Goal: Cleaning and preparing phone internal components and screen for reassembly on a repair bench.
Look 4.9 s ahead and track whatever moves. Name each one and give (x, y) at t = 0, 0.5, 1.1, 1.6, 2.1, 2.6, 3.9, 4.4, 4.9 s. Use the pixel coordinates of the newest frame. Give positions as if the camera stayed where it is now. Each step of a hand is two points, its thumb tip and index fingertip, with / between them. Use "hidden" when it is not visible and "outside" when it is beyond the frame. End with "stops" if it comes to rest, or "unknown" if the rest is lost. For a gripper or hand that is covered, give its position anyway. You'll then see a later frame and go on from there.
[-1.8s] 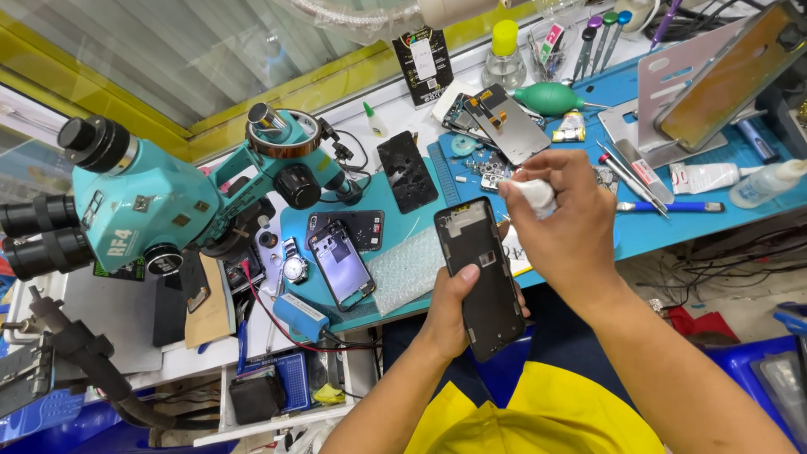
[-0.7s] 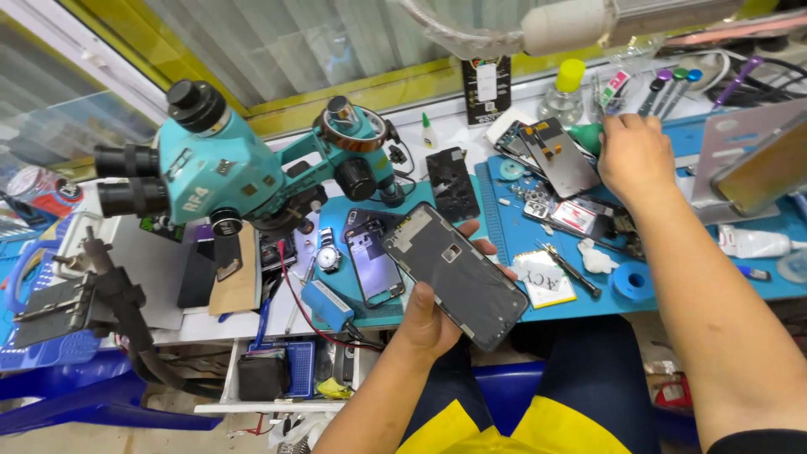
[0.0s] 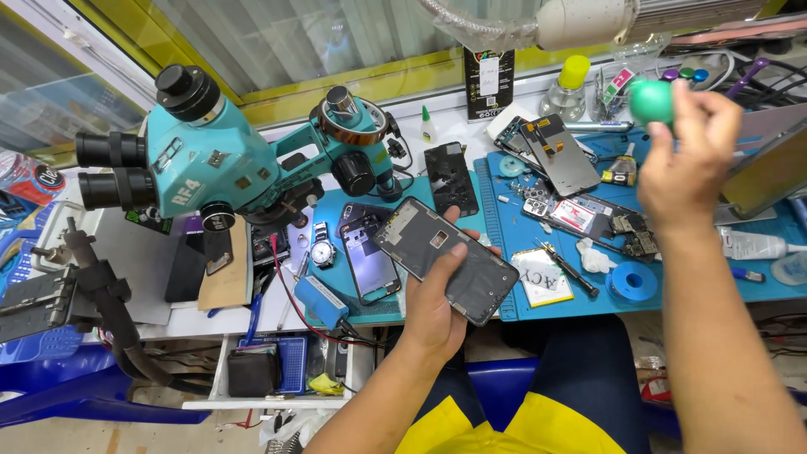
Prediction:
black phone screen assembly: (446, 260) (480, 269) (463, 258) (457, 251) (466, 251) (487, 258) (509, 288) (505, 280) (409, 272)
green rubber air blower: (652, 102) (660, 279) (658, 288) (627, 311) (634, 313) (650, 292) (578, 258) (553, 287) (467, 292)
left hand: (457, 247)/(451, 211) (506, 256)/(490, 220) (484, 241)/(472, 211) (473, 234)/(460, 204) (454, 231)/(466, 205) (439, 238)/(503, 209) (448, 236)/(531, 244) (395, 226)/(415, 271) (456, 301)/(424, 235)
right hand: (661, 124)/(684, 78) (806, 239)/(611, 266) (780, 199)/(641, 280) (770, 241)/(597, 286) (766, 242)/(625, 307) (805, 243)/(636, 265) (533, 246)/(517, 196) (523, 297)/(526, 230) (431, 304)/(427, 230)

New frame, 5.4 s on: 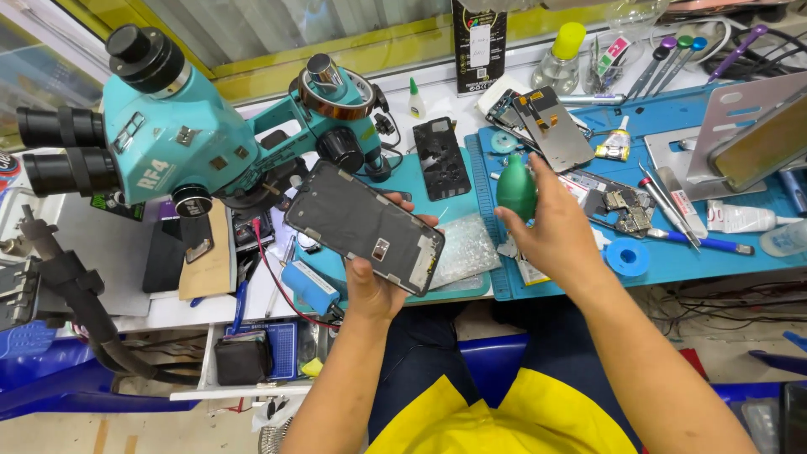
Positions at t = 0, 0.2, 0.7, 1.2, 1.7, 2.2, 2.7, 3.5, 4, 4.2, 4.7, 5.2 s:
black phone screen assembly: (366, 227) (374, 227) (406, 224) (438, 243) (449, 243) (446, 241) (450, 244) (465, 256) (440, 239) (419, 221) (394, 203) (399, 205)
green rubber air blower: (517, 189) (484, 210) (501, 221) stops
left hand: (353, 265)/(393, 195) (349, 272)/(408, 191) (376, 258)/(431, 197) (380, 251)/(465, 209) (394, 237)/(467, 205) (383, 240)/(438, 217) (386, 245)/(439, 224) (412, 259)/(489, 231) (377, 241)/(472, 223) (358, 236)/(461, 203) (334, 222)/(437, 179) (341, 241)/(445, 175)
right hand: (503, 211)/(535, 156) (478, 230)/(496, 195) (419, 334)/(396, 208) (432, 308)/(424, 188) (445, 304)/(423, 200) (475, 316)/(468, 273) (484, 309)/(458, 227) (468, 308)/(438, 244) (429, 344)/(409, 229) (498, 385)/(502, 357) (463, 410)/(479, 375) (463, 399)/(484, 378)

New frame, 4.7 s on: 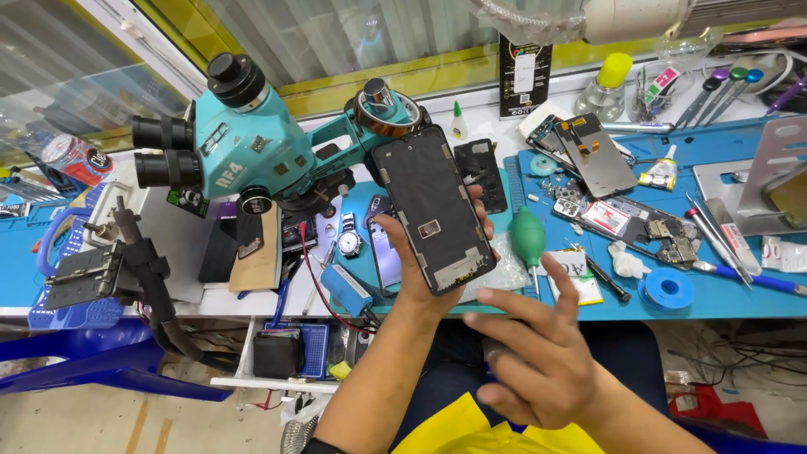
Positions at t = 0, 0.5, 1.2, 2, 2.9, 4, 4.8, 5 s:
black phone screen assembly: (434, 211) (438, 212) (408, 204) (484, 225) (435, 212) (431, 210) (416, 217) (426, 218)
green rubber air blower: (527, 237) (527, 237) (527, 237) (700, 247) (685, 223) (524, 247) stops
black-handled precision tool: (604, 276) (604, 276) (604, 276) (604, 276) (604, 276) (604, 276) (608, 253) (572, 325)
left hand: (378, 224)/(476, 191) (383, 241)/(483, 188) (374, 246)/(441, 171) (406, 245)/(519, 225) (384, 231)/(463, 180) (400, 243)/(451, 191) (372, 239)/(444, 176) (380, 241)/(441, 173)
right hand: (486, 399)/(503, 375) (486, 390)/(508, 379) (473, 356)/(476, 318) outside/(710, 220) outside/(694, 195) (445, 303)/(418, 251) (612, 268)/(614, 234) (563, 310)/(558, 269)

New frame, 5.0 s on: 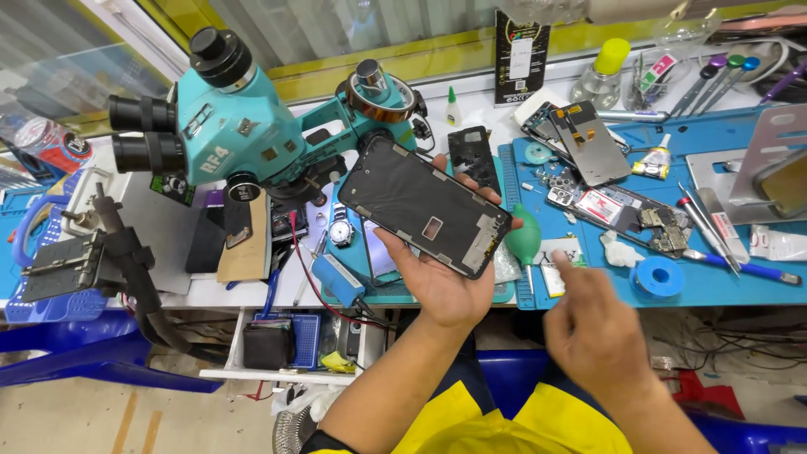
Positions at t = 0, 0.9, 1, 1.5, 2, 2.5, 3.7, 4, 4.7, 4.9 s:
black phone screen assembly: (425, 207) (438, 207) (445, 208) (466, 214) (464, 211) (466, 209) (481, 214) (475, 205) (451, 210) (435, 202)
black-handled precision tool: (570, 315) (568, 349) (542, 338) (528, 327) (522, 328) (523, 331) (524, 324) (534, 287) (519, 287) (544, 281)
left hand: (378, 231)/(441, 161) (394, 234)/(455, 160) (398, 234)/(462, 161) (393, 237)/(510, 178) (387, 241)/(510, 175) (386, 241)/(509, 171) (394, 264)/(532, 185) (392, 240)/(518, 169) (383, 239)/(483, 158) (365, 236)/(460, 151)
right hand: (560, 300)/(558, 259) (552, 341)/(547, 323) (532, 358)/(525, 300) (495, 321)/(499, 295) (491, 313)/(494, 296) (490, 317)/(495, 302) (493, 311)/(493, 285) (528, 303)/(500, 268) (501, 292)/(472, 263) (533, 289)/(503, 265)

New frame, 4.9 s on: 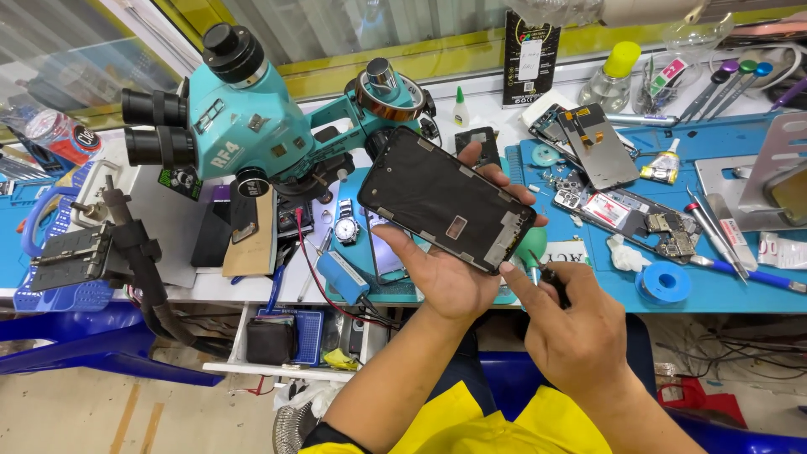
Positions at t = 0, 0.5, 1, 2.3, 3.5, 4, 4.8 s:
black phone screen assembly: (446, 201) (462, 223) (447, 233) (483, 283) (484, 276) (485, 281) (446, 230)
black-handled precision tool: (554, 282) (528, 295) (591, 242) (568, 256) (575, 255) (580, 255) (577, 293)
left hand: (376, 233)/(473, 150) (405, 262)/(480, 174) (412, 273)/(461, 188) (504, 352)/(496, 230) (505, 352)/(499, 223) (482, 363)/(508, 228) (398, 272)/(470, 188)
right hand: (541, 291)/(512, 265) (494, 293)/(482, 266) (562, 254)/(558, 211) (550, 257)/(533, 250) (555, 252)/(535, 243) (555, 247)/(542, 259) (543, 306)/(564, 280)

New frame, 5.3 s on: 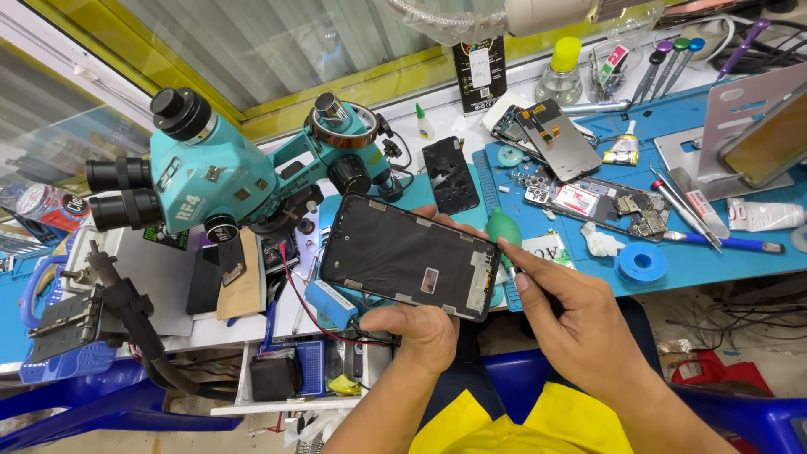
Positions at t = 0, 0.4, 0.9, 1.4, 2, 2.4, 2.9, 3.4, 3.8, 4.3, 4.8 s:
black phone screen assembly: (410, 257) (413, 258) (423, 248) (431, 248) (422, 248) (437, 262) (426, 259) (424, 255) (428, 258) (476, 279) (493, 296)
black-handled precision tool: (552, 300) (553, 303) (548, 299) (541, 292) (548, 292) (549, 297) (546, 269) (522, 308) (568, 286) (562, 247) (573, 236)
left hand: (372, 326)/(432, 212) (379, 322)/(406, 262) (371, 310)/(458, 218) (368, 293)/(462, 216) (356, 273)/(454, 217) (373, 286)/(479, 231) (363, 282)/(464, 229) (444, 256)/(461, 225) (453, 265)/(460, 229) (490, 299)/(504, 287) (501, 313)/(537, 283)
right hand: (518, 282)/(504, 243) (521, 285)/(504, 249) (520, 291)/(504, 272) (517, 287)/(503, 281) (528, 289)/(515, 245) (520, 295)/(515, 269) (523, 295)/(529, 287) (511, 319)/(470, 294) (547, 297)/(507, 273) (554, 267)/(508, 228) (552, 257)/(515, 219)

